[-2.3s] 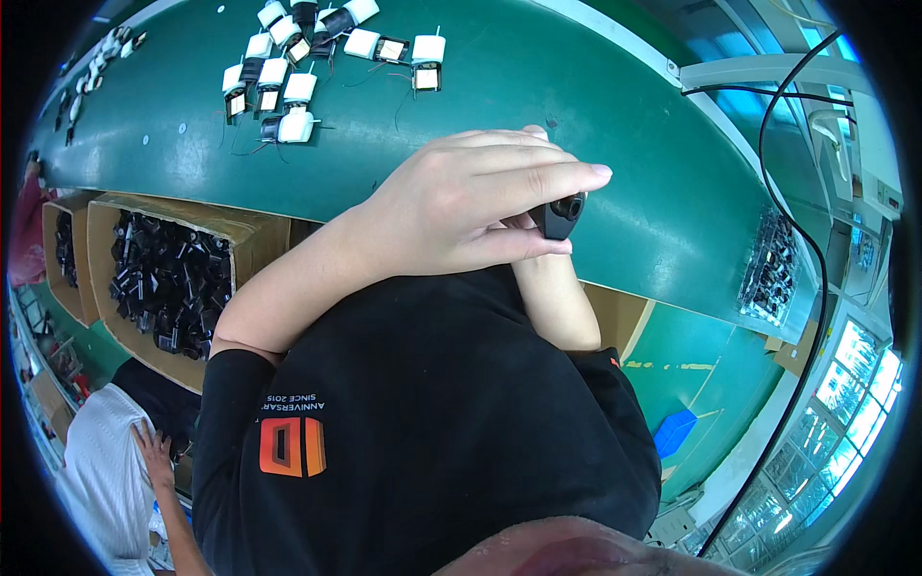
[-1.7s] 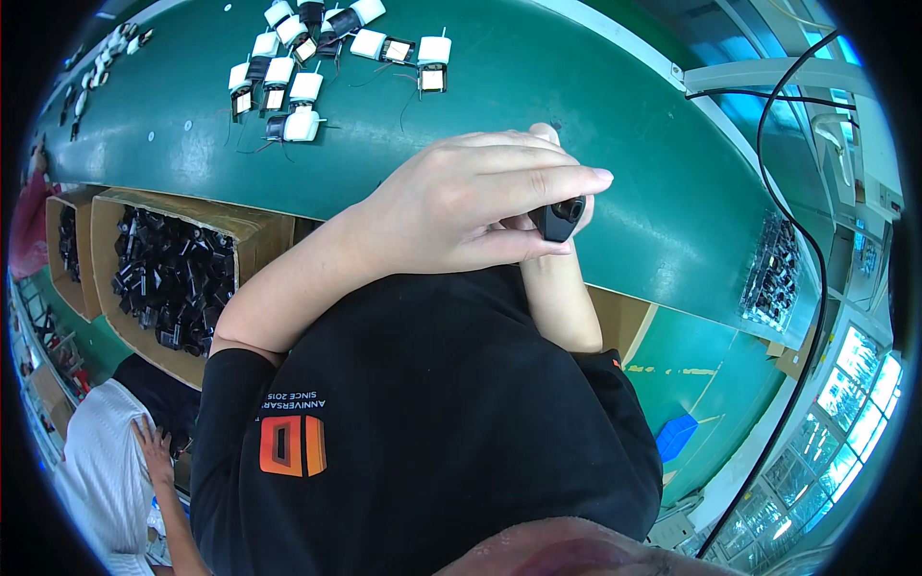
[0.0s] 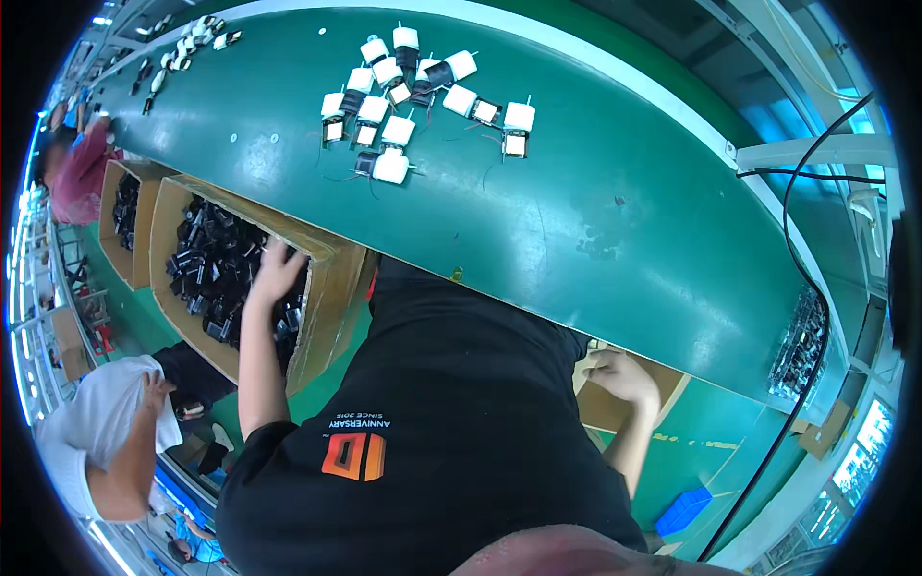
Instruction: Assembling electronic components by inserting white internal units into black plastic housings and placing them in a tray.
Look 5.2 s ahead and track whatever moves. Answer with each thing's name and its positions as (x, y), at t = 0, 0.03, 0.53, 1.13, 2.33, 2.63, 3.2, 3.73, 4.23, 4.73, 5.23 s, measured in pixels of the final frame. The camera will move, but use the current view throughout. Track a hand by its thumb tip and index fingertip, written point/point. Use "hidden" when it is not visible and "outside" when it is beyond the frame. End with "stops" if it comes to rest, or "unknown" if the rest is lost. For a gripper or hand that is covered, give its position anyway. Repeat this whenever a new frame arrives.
black plastic housing: hidden hidden (225, 232) (369, 229) (559, 256) (601, 270) (602, 271) (597, 265) (589, 256) (606, 243) (621, 299)
white internal unit with battery: (517, 128) (517, 128) (530, 124) (590, 204) (594, 244) hidden hidden hidden hidden (591, 207) (612, 262)
left hand: (289, 243)/(287, 232) (300, 249)/(298, 236) (229, 240)/(221, 219) (324, 237)/(342, 195) (562, 296)/(591, 222) (607, 305)/(631, 247) (608, 307)/(631, 249) (606, 309)/(628, 245) (594, 290)/(616, 229) (594, 283)/(607, 155) (577, 316)/(602, 204)
right hand: (594, 364)/(599, 348) (589, 371)/(589, 356) (523, 126)/(552, 125) (607, 218)/(607, 171) (594, 257)/(585, 213) (609, 244)/(601, 215) (625, 248)/(607, 221) (608, 231)/(584, 208) (625, 247)/(611, 188) (612, 303)/(599, 177) (617, 350)/(636, 276)

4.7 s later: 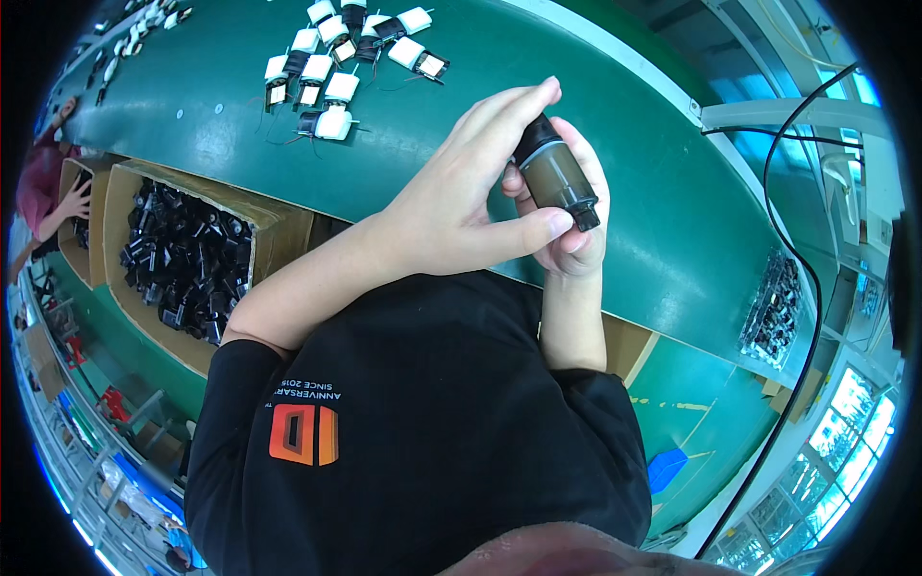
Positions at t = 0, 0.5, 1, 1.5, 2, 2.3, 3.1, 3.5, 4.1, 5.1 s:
black plastic housing: (558, 180) (580, 246) hidden hidden hidden hidden hidden hidden hidden hidden
white internal unit with battery: (536, 135) (569, 201) hidden hidden hidden hidden hidden hidden hidden hidden
black plastic housing: hidden hidden hidden hidden (236, 227) (185, 229) (421, 130) (456, 160) (510, 169) (555, 190)
white internal unit with battery: (416, 58) (416, 58) (416, 58) (421, 55) (471, 80) (501, 103) (510, 173) (536, 171) (541, 156) hidden
left hand: (547, 223)/(553, 86) (532, 263)/(551, 139) (252, 234)/(238, 207) (280, 239)/(270, 231) (219, 237)/(217, 238) (172, 231)/(171, 202) (371, 87)/(424, 101) (458, 182)/(474, 134) (510, 212)/(531, 131) (554, 215)/(581, 156)
right hand: (569, 243)/(547, 116) (580, 300)/(595, 221) (545, 335)/(547, 316) (428, 62)/(447, 46) (475, 82)/(482, 68) (517, 109)/(514, 86) (489, 193)/(512, 156) (511, 187)/(523, 153) (542, 173)/(535, 139) (564, 164)/(535, 138)

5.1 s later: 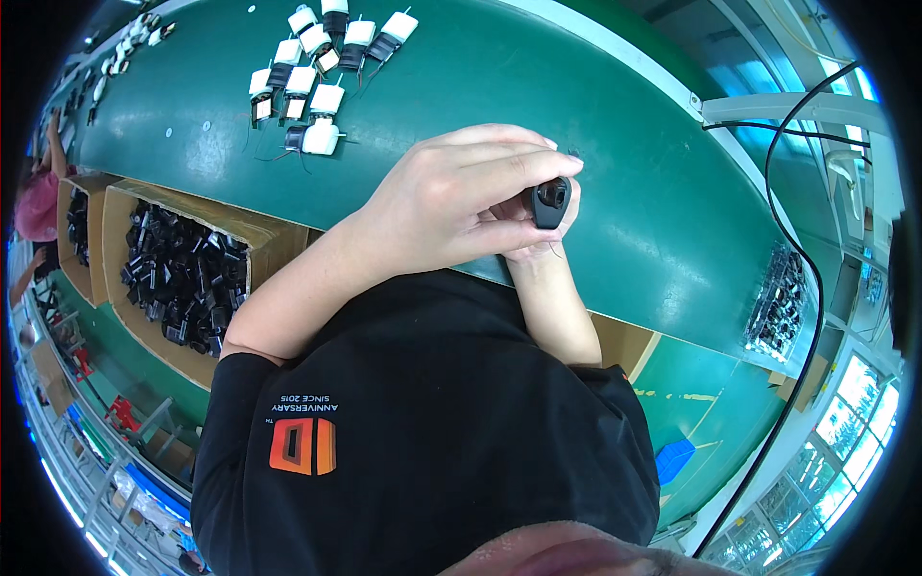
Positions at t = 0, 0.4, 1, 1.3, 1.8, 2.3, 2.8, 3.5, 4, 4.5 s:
black plastic housing: (549, 200) (547, 200) (553, 202) (551, 199) (512, 164) (562, 217) (567, 221) hidden hidden hidden
white internal unit with battery: hidden hidden hidden hidden hidden (540, 156) (561, 164) hidden hidden hidden
black plastic housing: hidden hidden hidden hidden hidden hidden hidden hidden (180, 237) (228, 160)
white internal unit with battery: (393, 35) (393, 35) (393, 35) (393, 35) (393, 35) (393, 35) (393, 35) (393, 35) (401, 32) (475, 42)
left hand: (547, 229)/(574, 168) (549, 230)/(574, 169) (551, 232)/(577, 168) (552, 234)/(574, 169) (521, 204)/(548, 129) (555, 282)/(543, 104) (558, 257)/(564, 122) (238, 241)/(227, 222) (189, 233)/(181, 212) (199, 158)/(212, 116)
right hand: (558, 171)/(528, 144) (545, 173)/(521, 152) (541, 148)/(525, 144) (553, 176)/(534, 155) (568, 200)/(565, 123) (551, 275)/(550, 150) (552, 271)/(576, 171) (547, 339)/(551, 325) (388, 34)/(405, 17) (496, 36)/(473, 25)

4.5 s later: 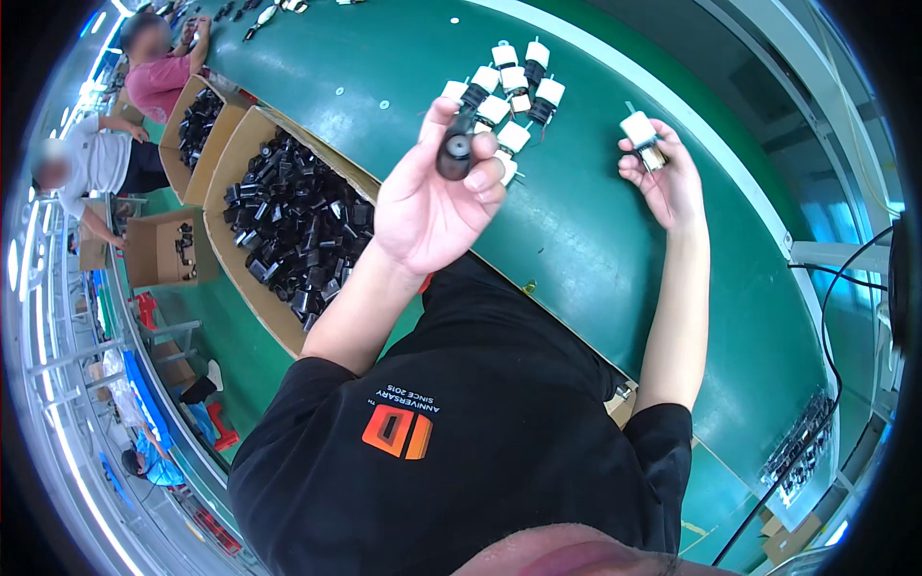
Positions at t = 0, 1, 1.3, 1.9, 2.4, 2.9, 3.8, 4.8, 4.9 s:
black plastic housing: (457, 148) (621, 258) (628, 260) (669, 300) (676, 311) stops
white internal unit with battery: (643, 140) (679, 293) (680, 287) hidden hidden hidden hidden hidden hidden
left hand: (429, 131)/(459, 104) (606, 277)/(637, 244) (617, 280)/(644, 245) (661, 321)/(713, 271) (674, 337)/(717, 295) stops
right hand: (660, 141)/(644, 124) (656, 301)/(668, 274) (652, 294)/(666, 267) (679, 293)/(673, 258) (672, 270)/(661, 250) (689, 285)/(678, 259) (683, 292)/(678, 268) (676, 260)/(662, 253) (681, 280)/(670, 262)

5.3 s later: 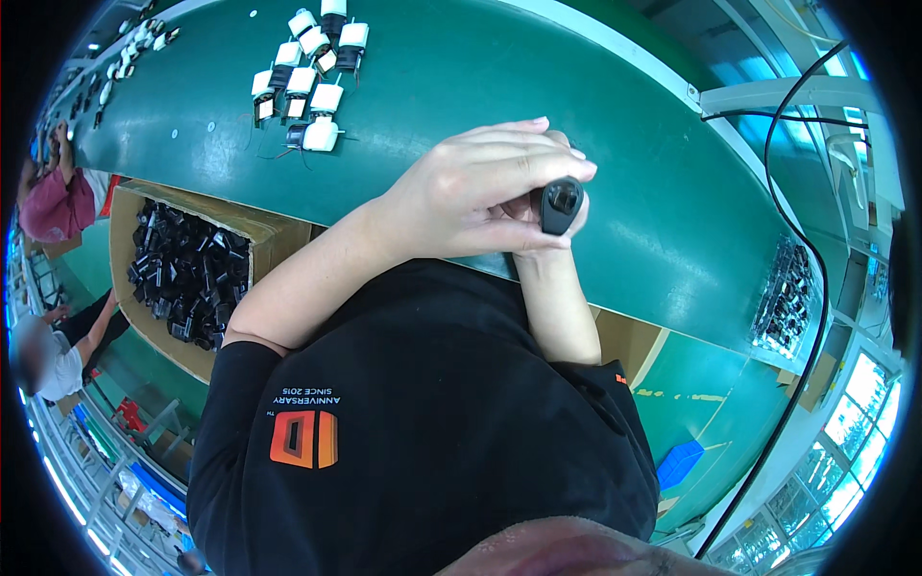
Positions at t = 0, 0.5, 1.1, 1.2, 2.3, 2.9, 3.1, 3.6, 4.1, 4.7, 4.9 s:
black plastic housing: (560, 204) (558, 204) (585, 227) (591, 254) hidden hidden hidden hidden hidden hidden hidden
white internal unit with battery: hidden hidden (564, 190) (567, 212) hidden hidden hidden hidden hidden hidden hidden
white internal unit with battery: hidden hidden outside outside outside (386, 63) stops
white internal unit with battery: hidden hidden hidden hidden outside outside (419, 25) outside stops
white internal unit with battery: hidden hidden hidden hidden outside outside outside outside (463, 57) (543, 170) (548, 171)
black plastic housing: hidden hidden hidden hidden hidden hidden hidden (198, 201) (327, 133) (463, 166) (471, 164)
black plastic housing: hidden hidden hidden hidden hidden hidden hidden (186, 226) (327, 189) hidden hidden
left hand: (556, 242)/(590, 174) (541, 233)/(593, 148) (537, 237)/(568, 127) (528, 250)/(559, 141) (271, 245)/(256, 231) (264, 252)/(251, 245) (222, 256)/(214, 255) (217, 200)/(178, 179) (298, 137)/(376, 105) (461, 181)/(470, 152) (473, 189)/(484, 147)
right hand: (552, 161)/(536, 144) (543, 225)/(549, 128) (574, 288)/(586, 193) (583, 319)/(594, 232) outside outside (451, 24)/(422, 6) outside (519, 76)/(492, 43) (528, 188)/(533, 162) (530, 195)/(534, 165)

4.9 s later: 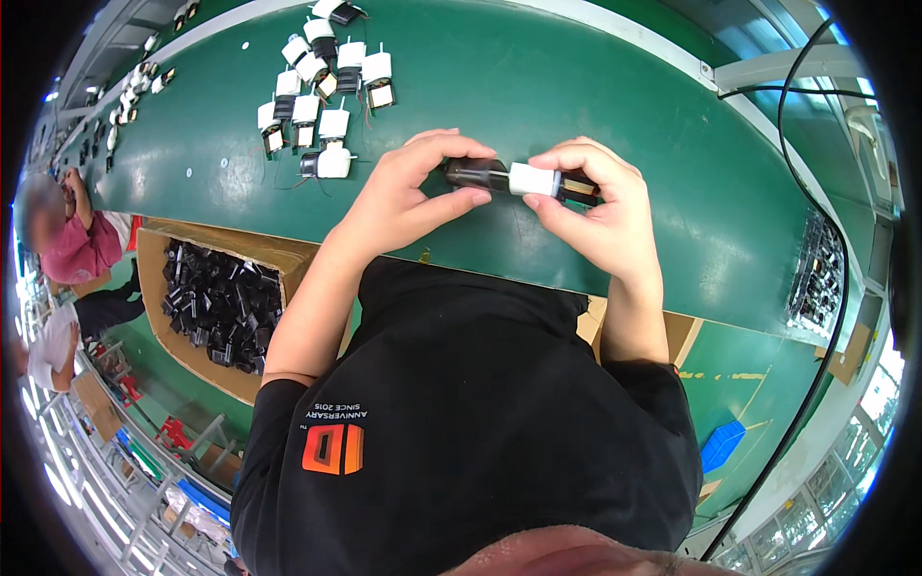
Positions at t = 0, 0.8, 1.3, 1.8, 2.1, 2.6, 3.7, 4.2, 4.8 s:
white internal unit with battery: (550, 183) (553, 189) (557, 184) hidden hidden hidden (536, 176) (600, 229) hidden
black plastic housing: (477, 173) (491, 185) (506, 182) (589, 212) (591, 207) (586, 204) (574, 209) (619, 268) hidden
left hand: (483, 198)/(488, 153) (496, 213)/(512, 169) (512, 217)/(530, 168) (585, 243)/(615, 177) (586, 238)/(614, 173) (583, 236)/(610, 173) (572, 263)/(547, 97) (551, 269)/(567, 137) (470, 216)/(500, 200)
right hand: (541, 198)/(541, 167) (540, 201)/(544, 172) (545, 193)/(546, 155) (586, 164)/(556, 143) (588, 178)/(561, 163) (583, 174)/(575, 153) (590, 255)/(564, 145) (620, 312)/(621, 231) (591, 335)/(587, 323)

